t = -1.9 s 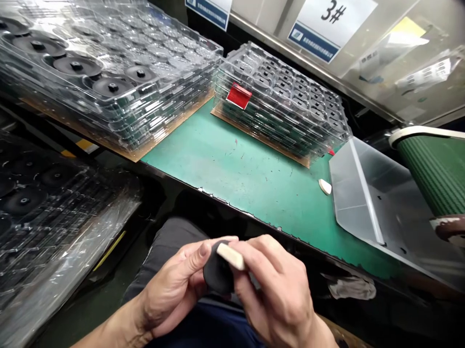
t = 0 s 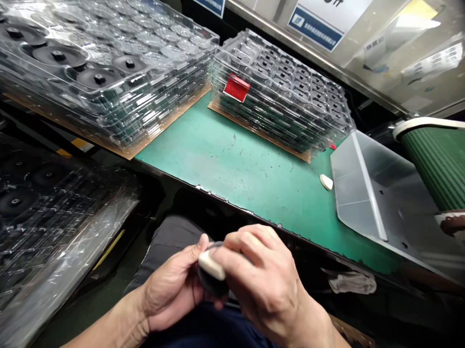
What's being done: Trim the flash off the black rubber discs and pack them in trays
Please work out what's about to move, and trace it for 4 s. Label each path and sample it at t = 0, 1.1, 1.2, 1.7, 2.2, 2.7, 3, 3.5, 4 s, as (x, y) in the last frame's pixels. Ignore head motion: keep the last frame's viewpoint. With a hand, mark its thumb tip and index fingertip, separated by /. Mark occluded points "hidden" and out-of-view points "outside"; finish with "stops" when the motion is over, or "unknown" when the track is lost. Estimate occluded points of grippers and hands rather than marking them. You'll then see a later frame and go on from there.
white trimming tool: (211, 264) (229, 256) (237, 248) (236, 245) (227, 259) (231, 250) (222, 260) (227, 246) (241, 230)
black rubber disc: (213, 274) (213, 240) (213, 243) (212, 247) (207, 247) (210, 257) (206, 270) (207, 241) (205, 242)
left hand: (209, 235)/(228, 251) (213, 257)/(210, 216) (212, 257)/(209, 216) (204, 252)/(207, 220) (198, 233)/(211, 219) (203, 238)/(217, 232) (207, 248)/(222, 247) (201, 241)/(207, 221) (200, 248)/(201, 213)
right hand: (229, 266)/(215, 260) (233, 261)/(224, 264) (236, 259)/(228, 264) (237, 260)/(231, 267) (234, 261)/(235, 275) (237, 255)/(239, 266) (229, 268)/(233, 276) (227, 253)/(228, 265) (244, 237)/(237, 228)

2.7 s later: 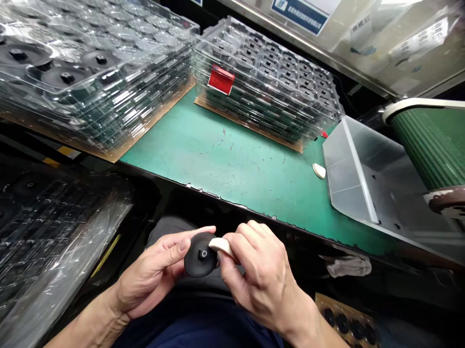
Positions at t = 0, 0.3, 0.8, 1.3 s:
white trimming tool: (221, 246) (213, 256) (216, 243) (231, 225)
black rubber disc: (201, 254) (198, 268) (197, 239) (192, 240)
left hand: (192, 237)/(208, 229) (197, 246)/(214, 244) (190, 240)/(197, 219) (185, 248)/(189, 211)
right hand: (227, 251)/(230, 261) (220, 264)/(224, 271) (216, 249)/(219, 261) (233, 232)/(227, 223)

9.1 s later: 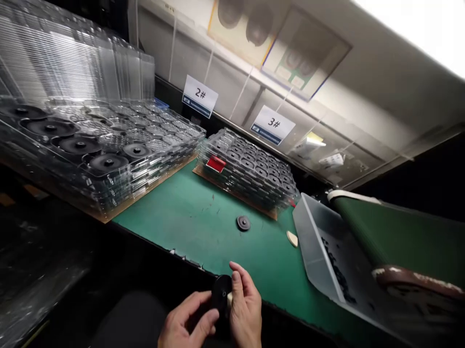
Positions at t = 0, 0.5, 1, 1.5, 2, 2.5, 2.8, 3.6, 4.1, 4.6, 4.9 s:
white trimming tool: (230, 301) (233, 335) outside outside (243, 326) outside outside (218, 339) (214, 334) (211, 335) outside
black rubber disc: (222, 298) (226, 346) (230, 337) (210, 329) (206, 340) (197, 341) (196, 342) outside outside (189, 347) outside
left hand: (213, 307)/(216, 290) outside outside/(232, 322) outside/(214, 296) outside/(202, 295) outside/(196, 298) (195, 338)/(197, 301) (192, 323)/(205, 315) (192, 323)/(204, 314) (188, 325)/(196, 307) (185, 327)/(200, 322)
right hand: (236, 273)/(229, 265) outside/(244, 326) (240, 341)/outside (234, 334)/(228, 318) (248, 338)/(245, 310) outside outside outside outside/(211, 347) outside/(206, 343) outside/(197, 343)

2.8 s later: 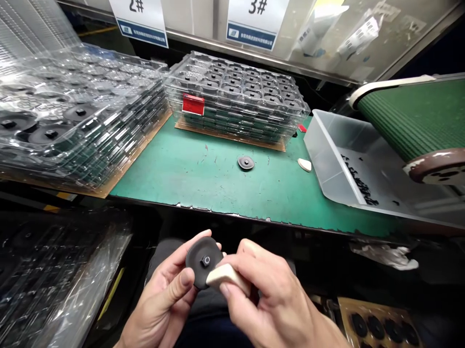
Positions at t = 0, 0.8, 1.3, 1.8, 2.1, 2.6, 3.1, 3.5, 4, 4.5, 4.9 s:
white trimming tool: (226, 276) (221, 256) (215, 255) (215, 255) (206, 266) (193, 275) (206, 262) (214, 255) (217, 248) (209, 257) (192, 281)
black rubber disc: (204, 262) (206, 271) (203, 268) (198, 267) (194, 275) (193, 282) (188, 254) (187, 259) (192, 260) (197, 275) (198, 295)
left hand: (196, 260)/(203, 235) (196, 251)/(211, 242) (192, 251)/(208, 242) (188, 253)/(202, 239) (189, 255)/(208, 249) (190, 256)/(203, 262) (183, 262)/(177, 234) (176, 257)/(181, 234) (180, 253)/(188, 235) (184, 256)/(202, 251) (190, 257)/(208, 272)
right hand: (232, 270)/(228, 283) (228, 267)/(219, 266) (226, 268)/(215, 264) (225, 262)/(212, 261) (220, 271)/(204, 263) (206, 280)/(195, 271) (211, 270)/(202, 268) (217, 267)/(215, 278) (222, 263)/(222, 274) (215, 265)/(213, 267) (209, 279)/(199, 274)

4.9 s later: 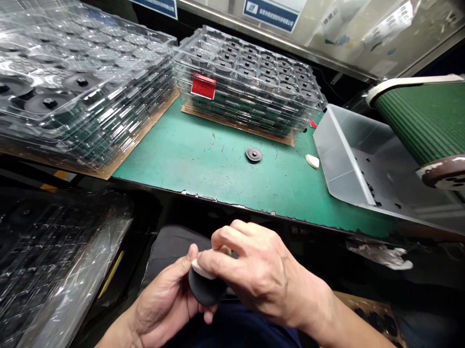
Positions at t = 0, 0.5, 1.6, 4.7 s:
white trimming tool: (203, 268) (214, 253) (246, 251) (281, 194)
black rubber disc: (207, 281) (207, 244) (204, 239) (20, 39)
left hand: (198, 244)/(216, 260) (211, 261)/(196, 225) (193, 238)/(198, 216) (43, 43)/(31, 40)
right hand: (220, 267)/(210, 261) (219, 260)/(222, 272) (239, 232)/(234, 245) (284, 182)/(283, 192)

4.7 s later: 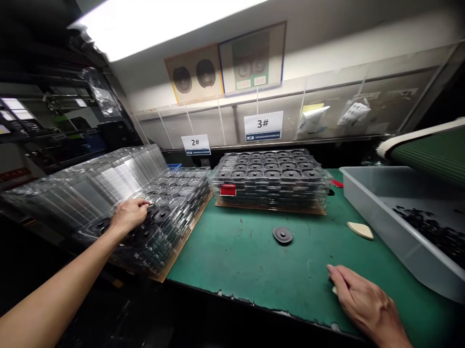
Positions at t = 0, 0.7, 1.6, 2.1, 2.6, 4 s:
white trimming tool: (335, 289) hidden hidden outside outside outside
black rubber disc: (146, 206) hidden (152, 216) stops
black rubber disc: (283, 235) (292, 238) outside outside outside outside
left hand: (153, 203)/(149, 203) (295, 240)/(290, 233) outside outside outside/(243, 338) outside
right hand: (329, 270)/(338, 285) (334, 266)/(341, 285) outside outside outside outside

